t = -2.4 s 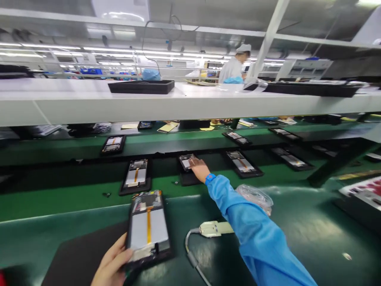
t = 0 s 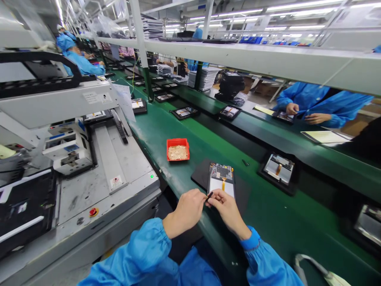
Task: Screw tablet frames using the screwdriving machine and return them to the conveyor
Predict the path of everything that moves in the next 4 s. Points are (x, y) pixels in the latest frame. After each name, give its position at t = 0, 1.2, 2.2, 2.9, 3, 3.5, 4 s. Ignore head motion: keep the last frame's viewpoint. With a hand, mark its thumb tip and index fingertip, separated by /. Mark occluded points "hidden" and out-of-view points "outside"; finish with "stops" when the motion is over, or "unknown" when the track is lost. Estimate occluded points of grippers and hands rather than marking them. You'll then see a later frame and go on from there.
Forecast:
open tablet frame with orange ribbon cable: (221, 182) (221, 182) (221, 182) (222, 189) (205, 187) (61, 219) (70, 198)
open tablet frame with orange ribbon cable: (94, 116) (94, 116) (94, 116) (94, 116) (94, 116) (94, 116) (109, 140)
left hand: (206, 199)/(211, 204) (183, 172)/(188, 172) (208, 212)/(216, 206) (210, 206)/(207, 207) (190, 204)/(191, 199) (38, 240)/(47, 230) (50, 210)/(58, 206)
right hand: (208, 198)/(210, 199) (227, 211)/(222, 211) (242, 217)/(232, 207) (229, 195)/(225, 188) (211, 194)/(208, 185) (104, 167)/(101, 163) (99, 146)/(99, 141)

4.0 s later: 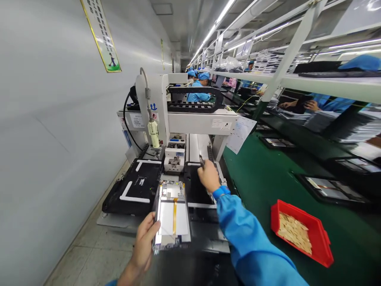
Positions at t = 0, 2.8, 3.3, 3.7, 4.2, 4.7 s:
open tablet frame with orange ribbon cable: (202, 164) outside hidden hidden hidden hidden

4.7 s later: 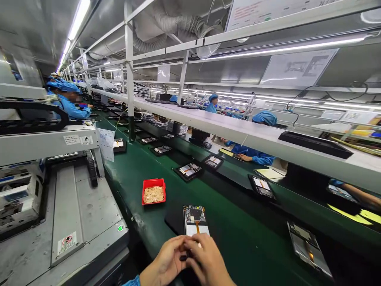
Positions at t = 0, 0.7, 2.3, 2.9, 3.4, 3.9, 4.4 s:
left hand: (186, 236)/(190, 239) (178, 246)/(181, 252) (175, 250)/(180, 256) (152, 191)/(151, 194) (153, 214)/(158, 213) (165, 248)/(172, 249) (180, 268)/(190, 260)
right hand: (194, 253)/(189, 243) (181, 245)/(182, 243) (180, 245)/(179, 244) (206, 236)/(206, 238) (202, 267)/(196, 264) (204, 269)/(195, 264) (209, 278)/(198, 264)

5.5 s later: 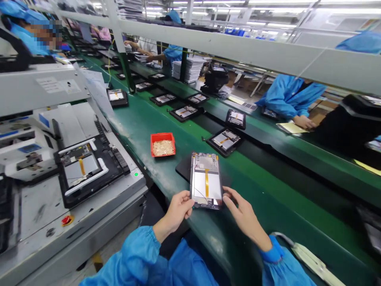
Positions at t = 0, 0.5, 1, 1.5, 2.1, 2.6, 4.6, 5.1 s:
open tablet frame with orange ribbon cable: (80, 164) (80, 164) (80, 157) (94, 137) (140, 129) (204, 169) (270, 164) (270, 164)
open tablet frame with orange ribbon cable: (206, 180) (138, 176) (28, 224) (61, 179) (88, 159) stops
open tablet frame with orange ribbon cable: (225, 141) (225, 141) (225, 141) (225, 141) (225, 141) (225, 141) (244, 171) (212, 188)
left hand: (197, 199)/(194, 200) (114, 207)/(122, 207) outside/(11, 262) (34, 203)/(43, 206) (65, 178)/(69, 174) (133, 187)/(140, 177) (218, 176)/(212, 174) unknown
right hand: (226, 197)/(224, 189) (161, 160)/(161, 157) (59, 164)/(58, 153) (88, 128)/(90, 128) (143, 121)/(146, 110) (204, 161)/(204, 146) (269, 186)/(254, 175) (200, 210)/(201, 204)

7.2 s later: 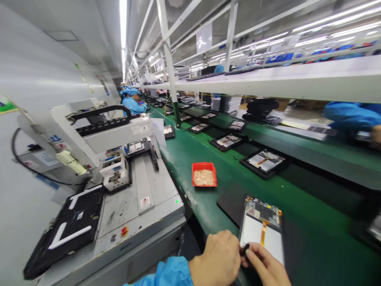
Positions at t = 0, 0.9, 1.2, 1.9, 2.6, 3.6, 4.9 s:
open tablet frame with orange ribbon cable: (136, 147) (136, 147) (136, 147) (136, 147) (136, 147) (128, 157) (256, 212)
open tablet frame with orange ribbon cable: (263, 234) (263, 234) (263, 234) (263, 234) (218, 217) (115, 201) (135, 186)
left hand: (235, 251)/(235, 251) (211, 209)/(217, 211) (240, 267)/(254, 264) (237, 264)/(250, 260) (195, 234)/(198, 238) (103, 220)/(109, 222) (174, 213)/(180, 207)
right hand: (245, 248)/(246, 260) (265, 277)/(258, 269) (266, 278)/(257, 266) outside/(279, 273) (241, 232)/(237, 229) (141, 160)/(141, 158) (270, 228)/(260, 205)

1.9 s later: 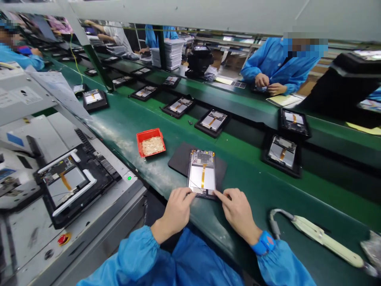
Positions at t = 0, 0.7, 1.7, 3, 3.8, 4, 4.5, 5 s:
open tablet frame with orange ribbon cable: (64, 180) (64, 180) (55, 142) (199, 159) (191, 182) (195, 173) (247, 139) (270, 128)
open tablet frame with orange ribbon cable: (202, 173) (167, 175) (18, 216) (60, 181) stops
open tablet frame with orange ribbon cable: (213, 121) (213, 121) (213, 121) (213, 121) (213, 121) (213, 121) (280, 105) (268, 147)
left hand: (188, 200)/(196, 193) (146, 201)/(152, 201) (1, 251)/(21, 244) (130, 187)/(135, 179) (179, 193)/(176, 183) (179, 182)/(175, 174) (229, 145)/(228, 142) (216, 148)/(214, 138)
right hand: (223, 198)/(214, 191) (187, 179)/(185, 177) (50, 145)/(52, 142) (208, 166)/(201, 151) (237, 141)/(237, 133) (240, 141)/(239, 131) (283, 117)/(277, 113) (285, 173)/(272, 155)

